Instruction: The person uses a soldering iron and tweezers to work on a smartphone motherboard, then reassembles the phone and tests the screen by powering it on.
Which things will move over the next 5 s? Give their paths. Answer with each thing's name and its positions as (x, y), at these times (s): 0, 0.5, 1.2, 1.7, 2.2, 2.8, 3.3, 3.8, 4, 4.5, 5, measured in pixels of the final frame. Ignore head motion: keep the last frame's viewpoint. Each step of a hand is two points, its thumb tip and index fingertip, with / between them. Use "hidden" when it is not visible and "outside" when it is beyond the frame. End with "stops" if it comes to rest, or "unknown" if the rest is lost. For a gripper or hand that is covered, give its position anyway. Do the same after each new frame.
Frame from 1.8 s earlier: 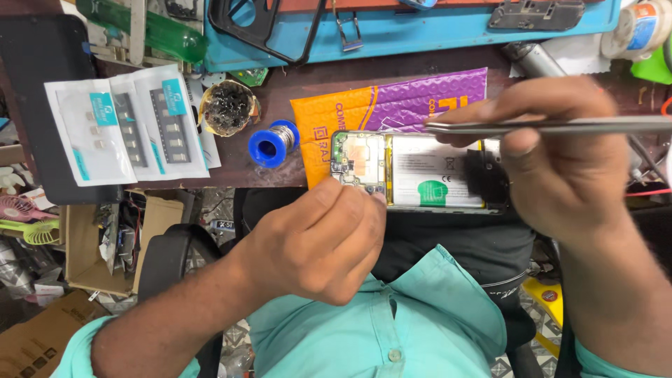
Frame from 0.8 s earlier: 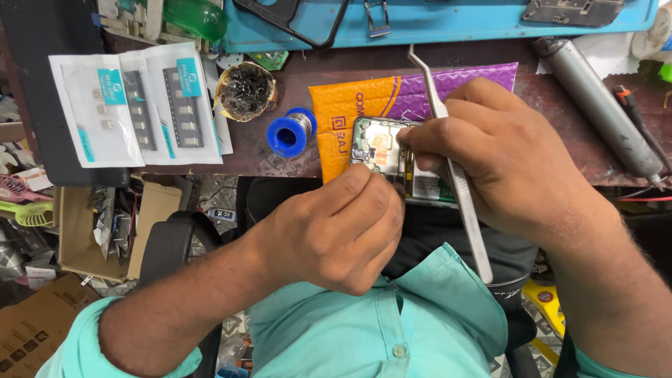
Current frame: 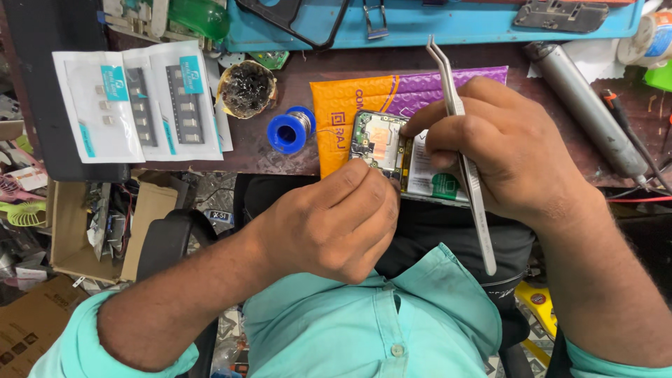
opened Vivo smartphone: (428, 161) (430, 163) (437, 165) (435, 166) (435, 165) (455, 161) (475, 152) (485, 143) (488, 144) (486, 133) (484, 133)
curved steel tweezers: (465, 158) (455, 151) (419, 126) (410, 125) (409, 119) (616, 132) (650, 170) (637, 135) (630, 126) (610, 127) (600, 129)
left hand: (368, 205)/(377, 188) (365, 205)/(381, 189) (375, 210)/(385, 190) (375, 210)/(387, 191) (376, 207)/(382, 191) (396, 189)/(403, 178) (428, 175)/(432, 158) (434, 143)/(443, 131) (440, 142)/(445, 129) (457, 132)/(436, 128) (457, 133)/(438, 126)
right hand: (432, 157)/(439, 142) (422, 159)/(431, 139) (387, 142)/(403, 119) (386, 137)/(398, 113) (382, 129)/(396, 107) (524, 117)/(506, 94) (582, 165)/(574, 122) (607, 137)/(662, 106) (617, 133)/(611, 109) (620, 128)/(573, 113) (606, 138)/(555, 119)

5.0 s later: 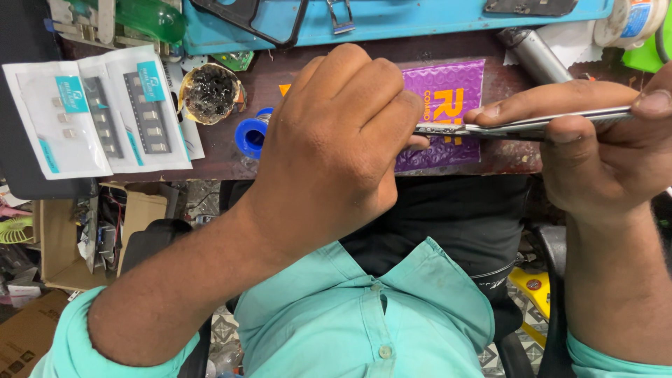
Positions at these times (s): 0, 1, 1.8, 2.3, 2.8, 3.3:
right hand: (566, 131)/(521, 113) (581, 121)/(548, 91) (577, 119)/(521, 105) (577, 116)/(538, 90) (581, 116)/(546, 84) (580, 117)/(534, 96)

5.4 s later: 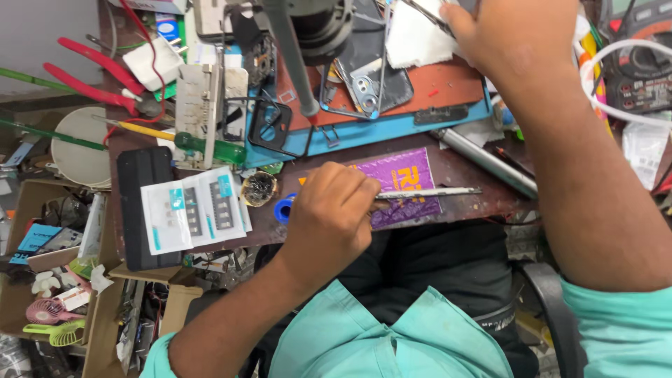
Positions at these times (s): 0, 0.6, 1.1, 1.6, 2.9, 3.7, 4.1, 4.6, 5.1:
opened Vivo smartphone: (412, 193) (412, 195) (400, 206) (400, 205) (394, 200) (409, 178) (401, 178) (400, 179) (393, 180)
curved steel tweezers: (452, 16) (464, 38) stops
left hand: (368, 204)/(373, 190) (364, 204)/(373, 186) (366, 228)/(370, 213) (372, 221)/(373, 208) (369, 212)/(372, 196) (367, 188)/(360, 173) (364, 187)/(353, 173) (362, 189)/(355, 176) (350, 185)/(358, 169)
right hand: (460, 15)/(478, 12) (449, 196)/(461, 176) (424, 219)/(432, 214) (426, 216)/(434, 213) (429, 212)/(435, 205) (467, 177)/(476, 157) (458, 176)/(459, 162) (455, 178)/(458, 164) (430, 173)/(428, 158)

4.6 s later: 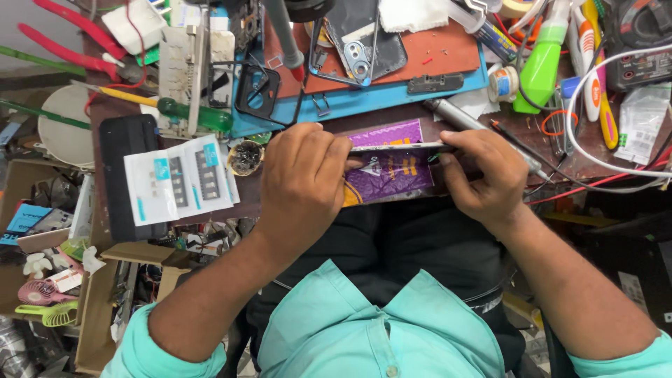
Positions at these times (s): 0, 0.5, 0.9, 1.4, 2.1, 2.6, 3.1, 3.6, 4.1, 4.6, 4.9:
left hand: (352, 157)/(344, 142) (340, 155)/(347, 137) (331, 158)/(345, 136) (327, 157)/(348, 131) stops
right hand: (448, 151)/(451, 134) (422, 145)/(421, 128) stops

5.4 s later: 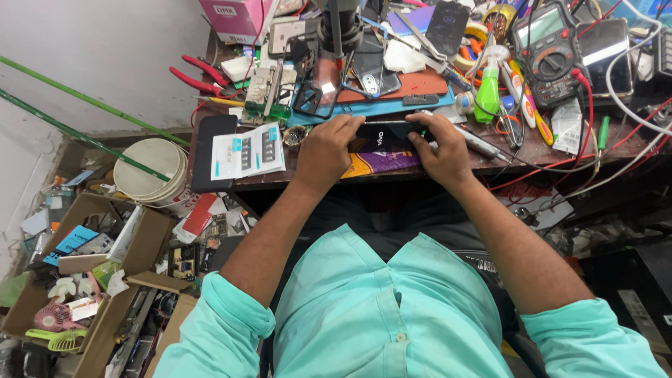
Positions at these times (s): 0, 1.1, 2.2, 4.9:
left hand: (346, 136)/(361, 118) (347, 137)/(361, 117) (354, 166)/(362, 152) (222, 266)/(248, 132)
right hand: (412, 135)/(411, 117) (412, 136)/(411, 118) (415, 157)/(414, 150) unknown

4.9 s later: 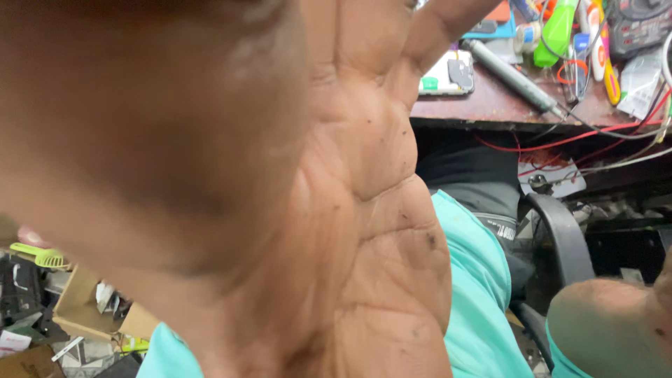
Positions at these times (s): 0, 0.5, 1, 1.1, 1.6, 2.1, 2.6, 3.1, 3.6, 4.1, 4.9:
opened Vivo smartphone: (422, 76) (422, 76) (422, 76) (422, 76) (416, 72) (420, 66) (424, 50) (427, 43) (426, 45) stops

